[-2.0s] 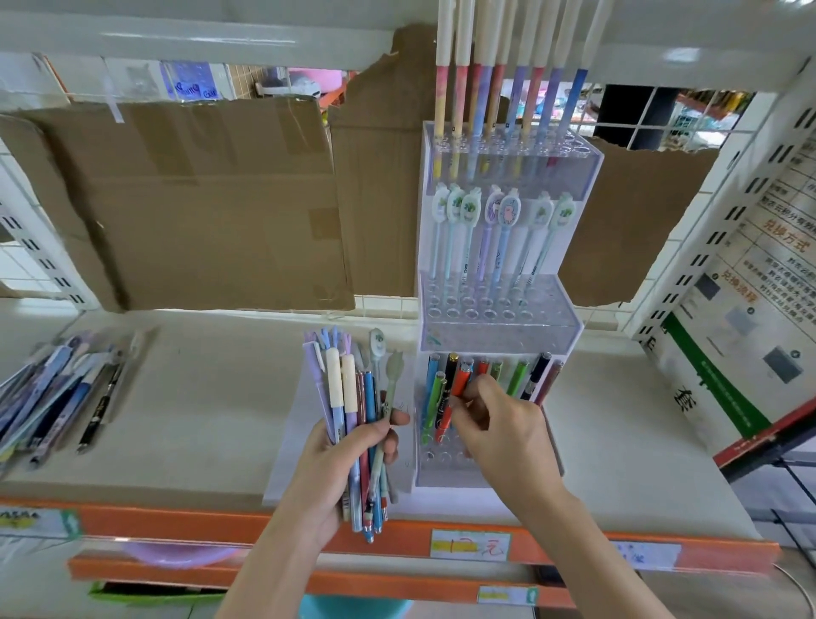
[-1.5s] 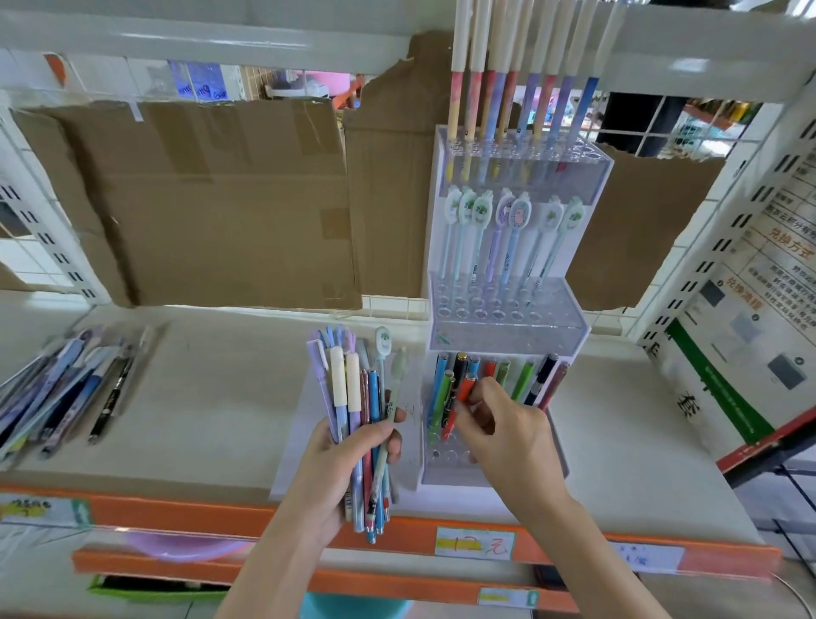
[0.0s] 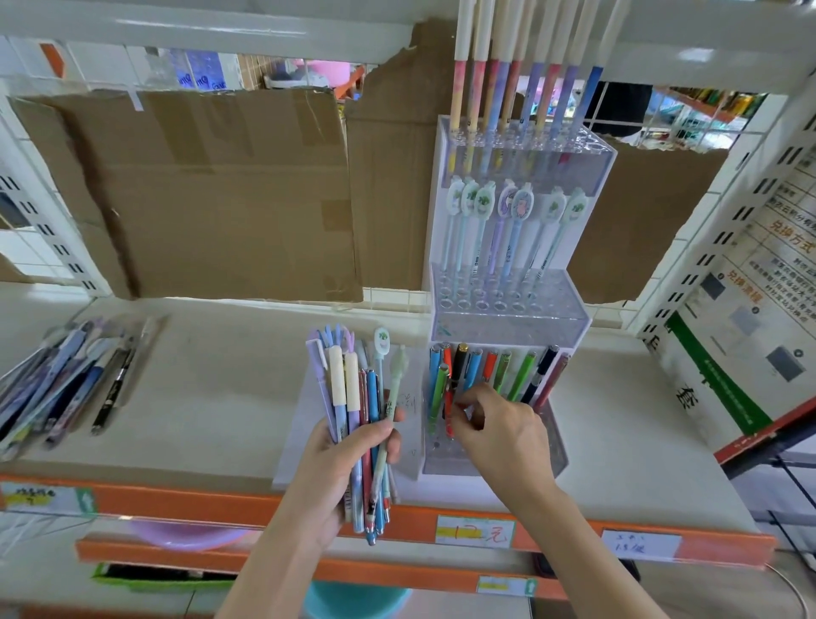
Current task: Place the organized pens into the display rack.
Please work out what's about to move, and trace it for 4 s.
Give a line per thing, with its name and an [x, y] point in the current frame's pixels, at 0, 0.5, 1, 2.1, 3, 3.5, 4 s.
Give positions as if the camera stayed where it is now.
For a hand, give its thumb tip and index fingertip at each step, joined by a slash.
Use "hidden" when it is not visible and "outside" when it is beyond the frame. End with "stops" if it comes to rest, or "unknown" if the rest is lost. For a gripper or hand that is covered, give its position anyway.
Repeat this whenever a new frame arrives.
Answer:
bunch of assorted pens: [358, 431] [360, 428] [364, 424] [357, 434] [355, 337] [342, 336] [391, 324]
pale green oval-topped pen: [390, 411] [393, 407] [398, 403] [393, 410] [531, 190] [559, 186] [601, 206]
mint oval-topped pen: [383, 368] [384, 365] [388, 362] [382, 367] [383, 311] [372, 304] [430, 289]
pale blue oval-topped pen: hidden hidden hidden hidden [364, 293] [354, 289] [408, 272]
purple oval-topped pen: [323, 389] [325, 386] [329, 383] [320, 391] [316, 293] [302, 292] [355, 274]
left hand: [394, 428]/[404, 417] [395, 423]/[404, 413] [399, 419]/[408, 411] [395, 433]/[407, 422] [393, 324]/[391, 313] [379, 323]/[383, 322] [432, 316]/[440, 320]
right hand: [452, 393]/[454, 385] [449, 397]/[456, 393] [457, 419]/[459, 420] [414, 412]/[414, 418] [510, 206]/[514, 200] [537, 199]/[542, 214] [584, 213]/[587, 229]

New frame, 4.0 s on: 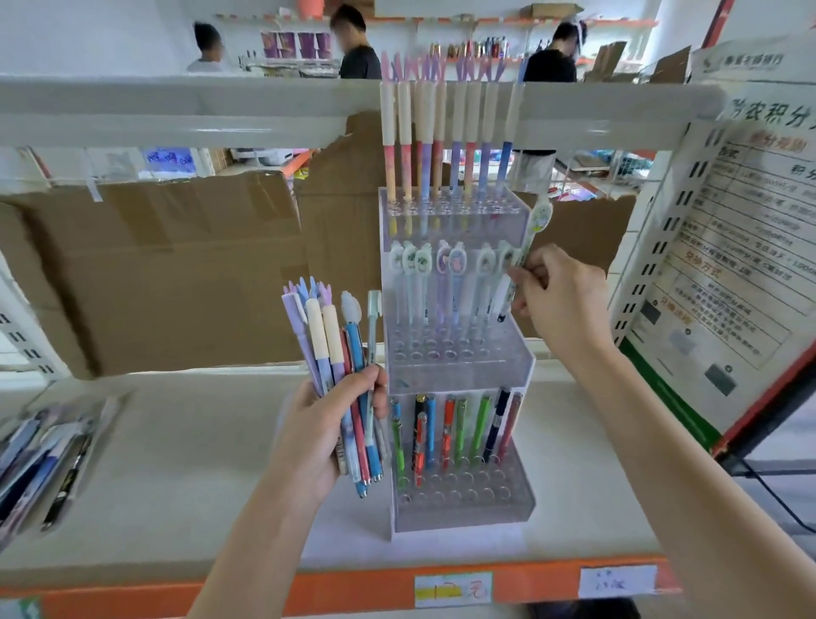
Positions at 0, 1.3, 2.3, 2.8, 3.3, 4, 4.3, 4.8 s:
bunch of assorted pens: [342, 385] [337, 405] [311, 423] [315, 421] [315, 421] [324, 423] [324, 417] [329, 416]
pale green oval-topped pen: [523, 259] [510, 299] [495, 288] stops
mint oval-topped pen: [372, 351] [366, 370] [401, 276] [393, 290] [391, 304] stops
pale blue oval-topped pen: [354, 334] [349, 351] [315, 368] [319, 372] [327, 368] [439, 253] [417, 274] [416, 297]
purple oval-topped pen: [303, 342] [299, 360] [273, 378] [278, 377] [278, 375] [281, 378] [281, 372] [287, 371]
left hand: [381, 374]/[388, 377] [385, 390]/[383, 397] [350, 402]/[353, 391] [354, 404]/[357, 394] [358, 405]/[363, 392] [360, 399]/[365, 395] [361, 397]/[367, 388] [368, 396]/[373, 388]
right hand: [514, 263]/[520, 276] [500, 308]/[514, 306] [396, 278]/[410, 299] [388, 289]/[413, 309] [370, 332]/[382, 350] [435, 260]/[440, 268] [416, 273]/[426, 278] [410, 302]/[423, 310]

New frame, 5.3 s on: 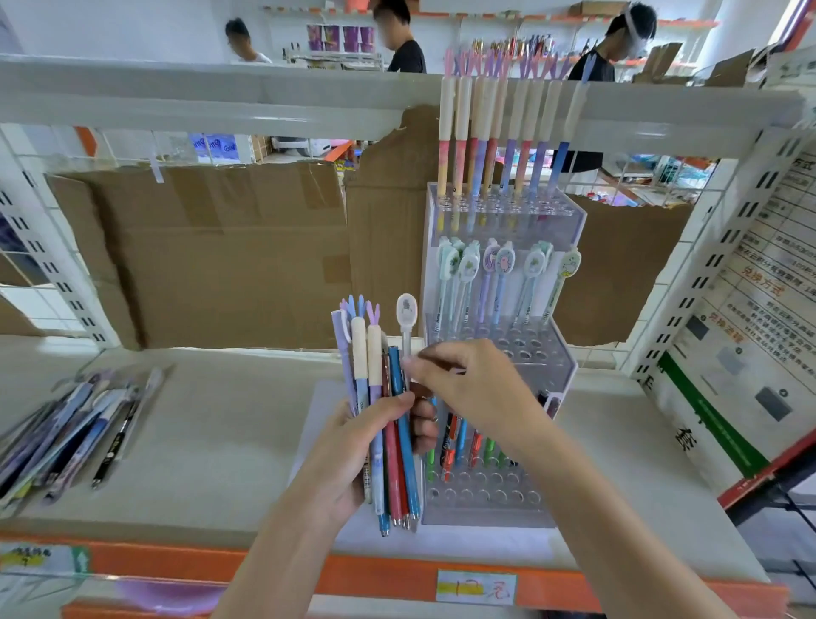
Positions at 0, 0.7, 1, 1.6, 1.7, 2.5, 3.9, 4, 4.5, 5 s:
bunch of assorted pens: [377, 412] [374, 408] [377, 407] [381, 408] [381, 408] [394, 439] [378, 268] [379, 270] [396, 280] [393, 273]
white oval-topped pen: [407, 354] [500, 264] [475, 304] stops
cream bunny-ear gradient pen: hidden hidden hidden [383, 386] [385, 385] [404, 414] [517, 135] [515, 138] [521, 128] hidden
cream pen with blue bunny ears: hidden hidden hidden hidden hidden hidden [371, 262] [372, 259] [399, 275] [557, 89]
purple oval-topped pen: [345, 361] [342, 358] [344, 357] [351, 359] [353, 359] [376, 387] [346, 215] [347, 213] [361, 219] [362, 239]
left hand: [420, 401]/[430, 395] [417, 391]/[415, 390] [421, 391]/[420, 392] [427, 396]/[428, 399] [427, 397]/[427, 398] [435, 435]/[428, 445] [359, 203]/[397, 249] [363, 201]/[401, 247] [396, 210]/[429, 234] [402, 220]/[406, 246]
right hand: [407, 355]/[408, 377] [499, 267]/[490, 283] [474, 298]/[476, 313] [475, 304]/[476, 314] [475, 308]/[478, 316] [389, 406]/[414, 414] [501, 142]/[504, 138] [500, 143]/[504, 136] [381, 244]/[411, 250] [545, 92]/[557, 82]

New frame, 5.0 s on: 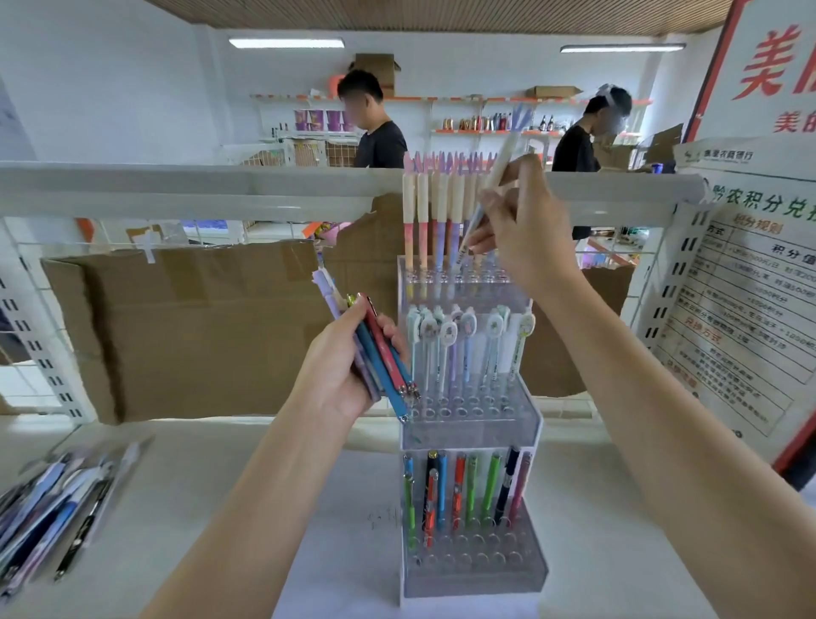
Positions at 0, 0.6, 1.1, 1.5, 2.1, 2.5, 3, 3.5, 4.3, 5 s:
bunch of assorted pens: [366, 342] [367, 345] [369, 344] [370, 345] [386, 355] [376, 350] [363, 379] [359, 408] [366, 422] [386, 476]
cream pen with blue bunny ears: [492, 189] [482, 223] [480, 225] [479, 224] [470, 224] hidden hidden hidden hidden hidden
purple oval-topped pen: [337, 313] [338, 313] [343, 312] [350, 308] [384, 313] [499, 189] [483, 326] [467, 353] [463, 366] [464, 358]
pink metallic pen: [385, 347] [387, 352] [388, 350] [390, 353] [390, 356] [390, 359] [378, 395] [373, 424] [381, 439] [399, 497]
lime green metallic pen: hidden hidden hidden hidden hidden [378, 309] [362, 334] [356, 365] [366, 377] [393, 414]
left hand: [373, 294]/[377, 317] [374, 293]/[380, 318] [377, 291]/[386, 315] [386, 296]/[391, 319] [401, 321]/[410, 322] [398, 311]/[398, 332] [379, 336]/[375, 364] [372, 369]/[375, 390] [383, 382]/[384, 398] [401, 418]/[416, 446]
right hand: [485, 189]/[494, 181] [470, 227]/[477, 227] [473, 224]/[474, 224] [475, 237]/[476, 243] [358, 306]/[398, 329] [487, 182]/[497, 186] [466, 338]/[479, 340] [455, 361]/[470, 368] [447, 376]/[465, 370] [395, 417]/[416, 448]

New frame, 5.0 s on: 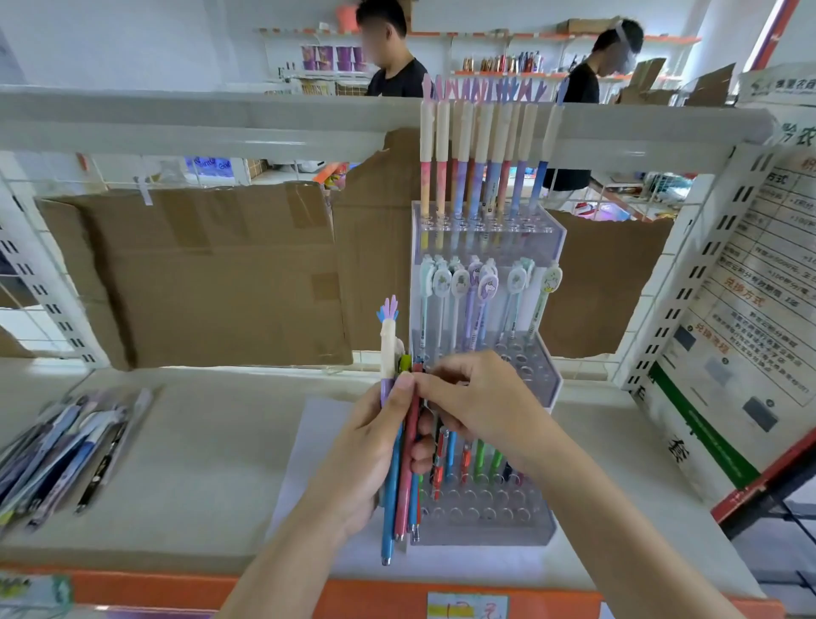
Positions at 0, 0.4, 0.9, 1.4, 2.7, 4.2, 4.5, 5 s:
bunch of assorted pens: [395, 431] [354, 471] [356, 483] [358, 484] [379, 503] [367, 495] [377, 496] [379, 496]
pink metallic pen: [408, 453] [419, 434] [468, 445] [461, 443] [459, 461] stops
blue metallic pen: hidden [371, 473] [370, 485] [374, 488] [398, 505] [473, 459] stops
blue metallic pen: hidden [357, 531] [353, 543] [355, 551] [377, 578] [397, 540] [431, 513] [503, 442]
lime green metallic pen: [404, 369] [363, 497] [361, 503] [365, 497] [388, 503] [369, 464] [402, 511] [397, 510]
left hand: [413, 373]/[428, 403] [358, 423]/[362, 441] [358, 429]/[366, 447] [365, 430]/[373, 448] [387, 448]/[393, 462] [380, 458]/[385, 475] [389, 469]/[407, 476] [390, 467]/[403, 467]
right hand: [406, 373]/[427, 404] [440, 384]/[448, 404] [473, 422]/[484, 434] [462, 421]/[471, 430] [395, 482]/[402, 485] [386, 530]/[400, 524] [426, 516]/[436, 524] [500, 449]/[505, 449]

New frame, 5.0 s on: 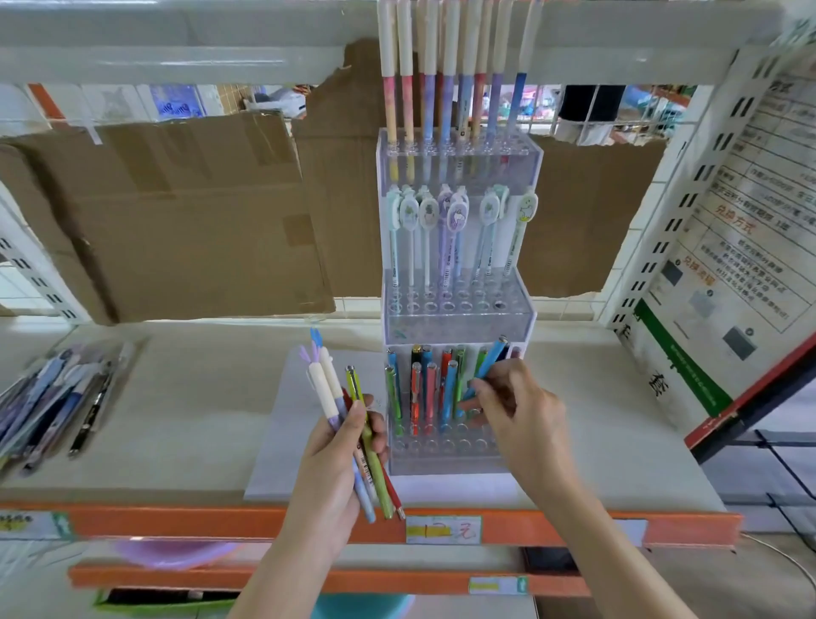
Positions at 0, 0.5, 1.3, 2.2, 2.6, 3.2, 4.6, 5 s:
bunch of assorted pens: [353, 430] [349, 428] [335, 419] [341, 415] [343, 414] [354, 418] stops
blue metallic pen: [479, 378] [465, 394] stops
lime green metallic pen: [371, 443] [367, 441] [510, 368] [478, 390] [486, 391] [483, 392] [476, 393] [476, 389]
left hand: [364, 403]/[376, 403] [364, 407]/[370, 410] [345, 386]/[374, 393] [361, 402]/[367, 394] [362, 403]/[366, 393] [374, 408]/[378, 402] stops
right hand: [474, 384]/[479, 384] [463, 406]/[469, 402] [487, 391]/[497, 404] [479, 408]/[476, 402] [481, 408]/[476, 406] [482, 403]/[476, 396] [479, 405]/[477, 406] [480, 398]/[480, 405]

